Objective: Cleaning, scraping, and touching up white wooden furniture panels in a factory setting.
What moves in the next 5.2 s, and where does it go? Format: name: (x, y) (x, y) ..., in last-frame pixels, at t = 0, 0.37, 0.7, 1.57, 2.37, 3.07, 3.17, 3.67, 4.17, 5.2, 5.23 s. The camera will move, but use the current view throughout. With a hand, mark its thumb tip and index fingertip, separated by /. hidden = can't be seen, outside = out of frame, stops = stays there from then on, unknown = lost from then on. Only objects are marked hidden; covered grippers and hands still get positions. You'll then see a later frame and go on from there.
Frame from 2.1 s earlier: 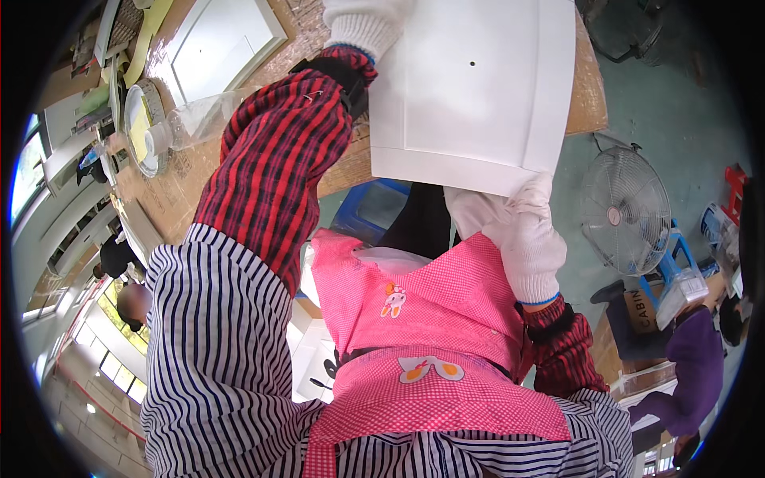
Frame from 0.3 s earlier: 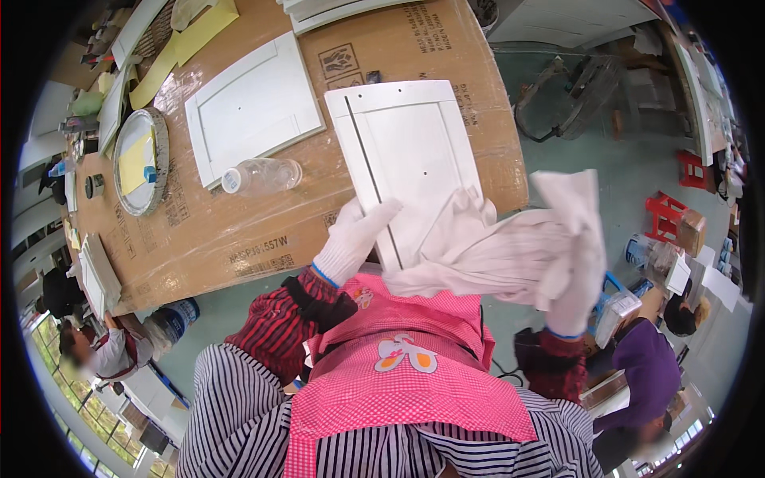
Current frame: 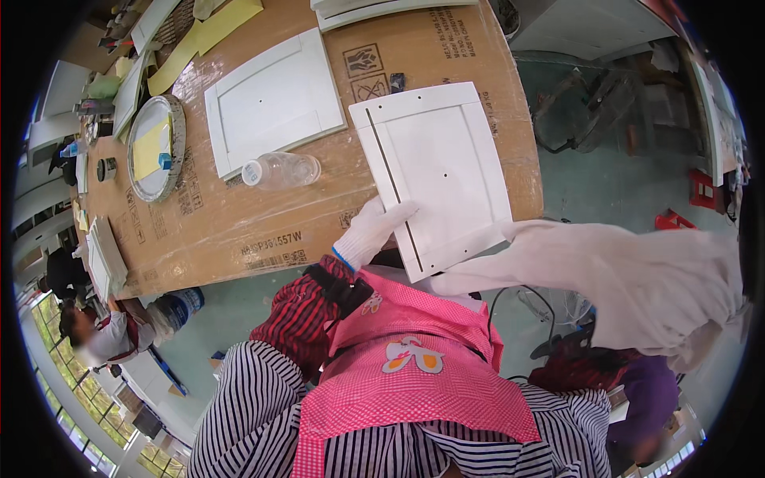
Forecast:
white wooden panel with groove: (435, 177) (432, 236) (433, 202) (443, 212) (436, 202) (434, 195) (436, 195) (425, 181) (434, 174) stops
white wiping cloth: (622, 275) (444, 153) (487, 112) (431, 120) (508, 130) (526, 186) (511, 145) (486, 227) (468, 276) (464, 205) (465, 194)
left hand: (412, 206)/(413, 200) (410, 221)/(404, 206) (412, 231)/(406, 221) (424, 245)/(416, 223) (415, 240)/(404, 217) (409, 219)/(402, 213) (412, 215)/(403, 208) (395, 192)/(385, 186) (395, 180)/(385, 177) stops
right hand: (638, 272)/(619, 247) (370, 163)/(379, 132) (474, 109)/(486, 100) (450, 107)/(446, 93) (515, 123)/(520, 114) (479, 185)/(475, 159) (480, 130)/(481, 106) (478, 233)/(478, 214) (458, 292)/(456, 282) (472, 187)/(478, 167) (475, 173)/(482, 152)

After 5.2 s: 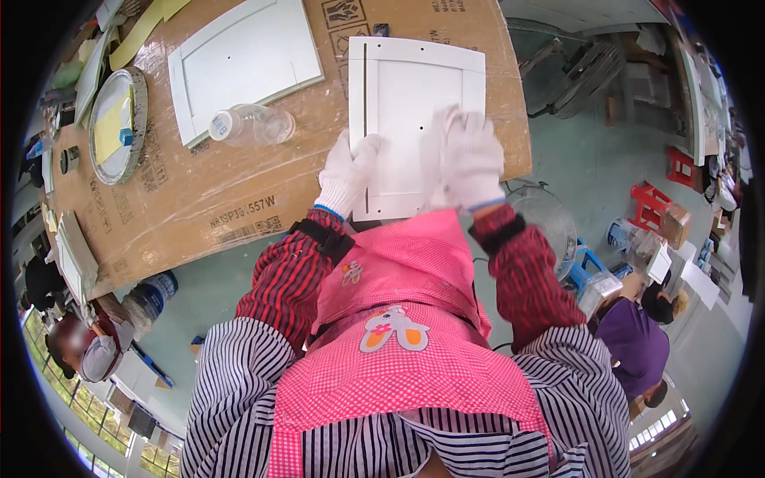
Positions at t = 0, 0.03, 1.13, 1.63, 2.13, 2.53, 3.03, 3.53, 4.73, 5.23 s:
white wooden panel with groove: (416, 128) (417, 128) (416, 128) (416, 128) (416, 128) (416, 128) (417, 125) (419, 125) (423, 137) (428, 139)
white wiping cloth: (445, 161) (445, 149) (458, 166) (458, 162) (447, 150) (413, 105) (388, 124) (434, 195) (452, 196) (408, 210)
left hand: (374, 137)/(362, 137) (375, 137)/(362, 137) (375, 140)/(359, 141) (374, 140)/(359, 140) (376, 141)/(361, 141) (376, 139)/(364, 135) (372, 134)/(364, 137) (363, 128)/(365, 136) (356, 139)/(363, 143) (363, 143)/(366, 147)
right hand: (453, 142)/(458, 121) (456, 127)/(462, 105) (457, 152)/(467, 130) (458, 142)/(468, 124) (449, 118)/(461, 101) (387, 88)/(393, 66) (383, 94)/(389, 75) (445, 209)/(435, 190) (451, 204)/(451, 197) (411, 211)/(411, 203)

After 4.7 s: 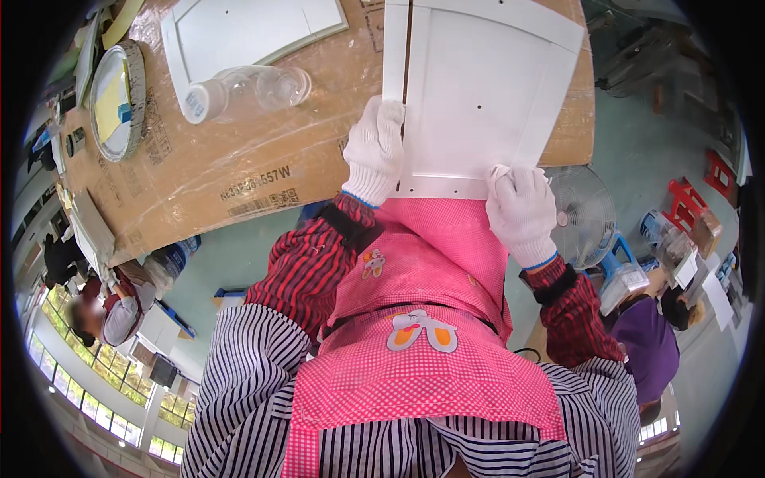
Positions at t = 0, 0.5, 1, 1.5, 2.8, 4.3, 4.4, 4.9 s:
white wooden panel with groove: (473, 105) (480, 109) (488, 119) (127, 277) (197, 237) (207, 250) stops
white wiping cloth: (501, 177) (449, 188) (639, 156) (514, 73) (529, 63) stops
small scraper blade with black grip: outside outside outside outside hidden (266, 206) stops
left hand: (389, 103)/(398, 107) (398, 108)/(402, 111) (408, 208)/(382, 170) (179, 325)/(162, 338) (229, 274)/(211, 272) (267, 260)/(279, 253) (266, 264)/(280, 257) (260, 280)/(280, 278)
right hand: (499, 186)/(501, 179) (452, 192)/(454, 184) (690, 122)/(678, 100) outside outside (298, 204)/(302, 196) stops

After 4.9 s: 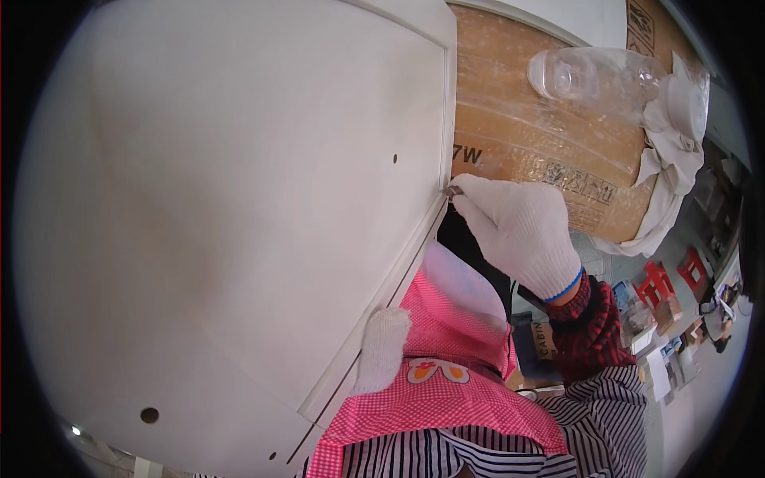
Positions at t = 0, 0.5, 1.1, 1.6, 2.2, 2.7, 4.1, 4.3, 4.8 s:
white wooden panel with groove: (287, 203) (297, 189) (309, 185) (317, 177) (314, 184) (334, 184) (344, 169) (366, 176) (371, 178)
small scraper blade with black grip: (452, 191) (459, 171) (453, 192) (459, 194) (450, 191) (454, 191) (450, 183) (450, 190) (452, 191)
left hand: (421, 291)/(443, 291) (408, 315)/(443, 326) (381, 309)/(414, 341) (375, 295)/(393, 343) (370, 279)/(373, 316) (378, 268)/(380, 286) (364, 270)/(363, 264) (364, 274)/(364, 267) (377, 283)/(379, 271)
right hand: (465, 198)/(462, 186) (465, 184)/(463, 188) (466, 193)/(471, 201) (468, 198)/(470, 219) (471, 203)/(461, 193) (473, 203)/(461, 189) (474, 202)/(464, 191) (475, 205)/(464, 194) (472, 204)/(470, 196)

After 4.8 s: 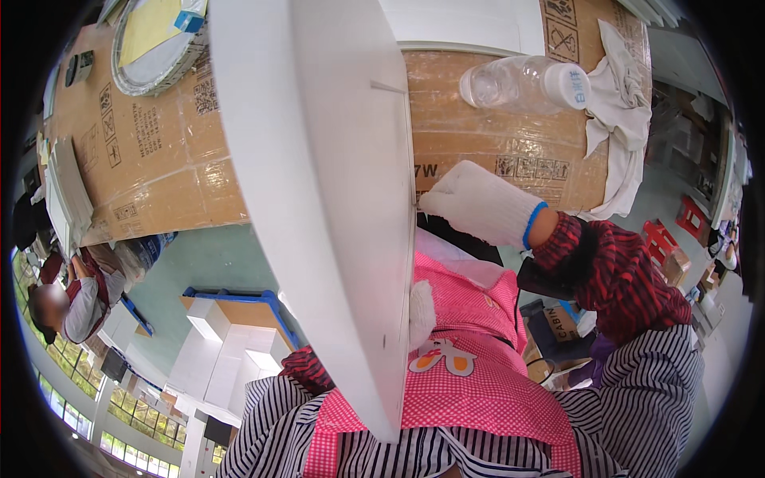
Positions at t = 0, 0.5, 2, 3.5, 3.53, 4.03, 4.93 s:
white wooden panel with groove: (356, 208) (342, 205) (317, 191) (321, 202) (318, 202) (322, 216) (353, 246)
small scraper blade with black grip: (420, 204) (415, 216) (442, 129) (432, 173) (426, 178) (464, 205) (409, 152)
left hand: (380, 297)/(379, 286) (394, 293)/(393, 278) (358, 280)/(356, 269) (344, 320)/(338, 294) (334, 320)/(326, 296) (192, 237)/(198, 193) (332, 353)/(318, 336)
right hand: (440, 211)/(437, 205) (439, 225)/(439, 222) (435, 128)/(436, 122) (415, 178)/(413, 153) (410, 183)/(405, 153) (469, 213)/(471, 209) (421, 159)/(421, 148)

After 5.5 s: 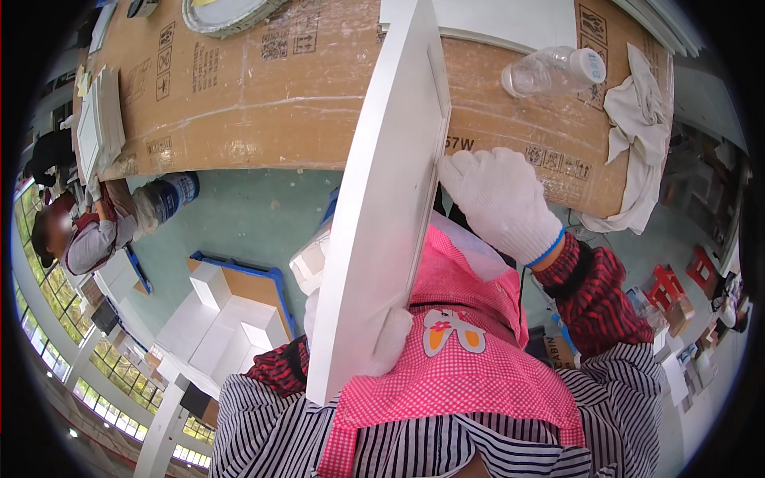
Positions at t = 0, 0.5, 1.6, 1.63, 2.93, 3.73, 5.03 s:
white wooden panel with groove: (390, 195) (381, 192) (325, 178) (325, 178) (338, 187) (322, 136) (411, 155)
small scraper blade with black grip: (465, 131) (479, 141) (443, 292) (451, 263) (446, 137) hidden (409, 71)
left hand: (396, 311)/(392, 291) (369, 295)/(351, 262) (307, 272)/(304, 256) (301, 270)/(300, 255) (278, 254)/(276, 246) (252, 132)/(224, 122) (315, 153)/(323, 157)
right hand: (458, 186)/(459, 177) (467, 148)/(467, 130) (440, 306)/(415, 295) (442, 269)/(425, 256) (457, 151)/(449, 135) (398, 133)/(380, 124) (412, 91)/(405, 70)

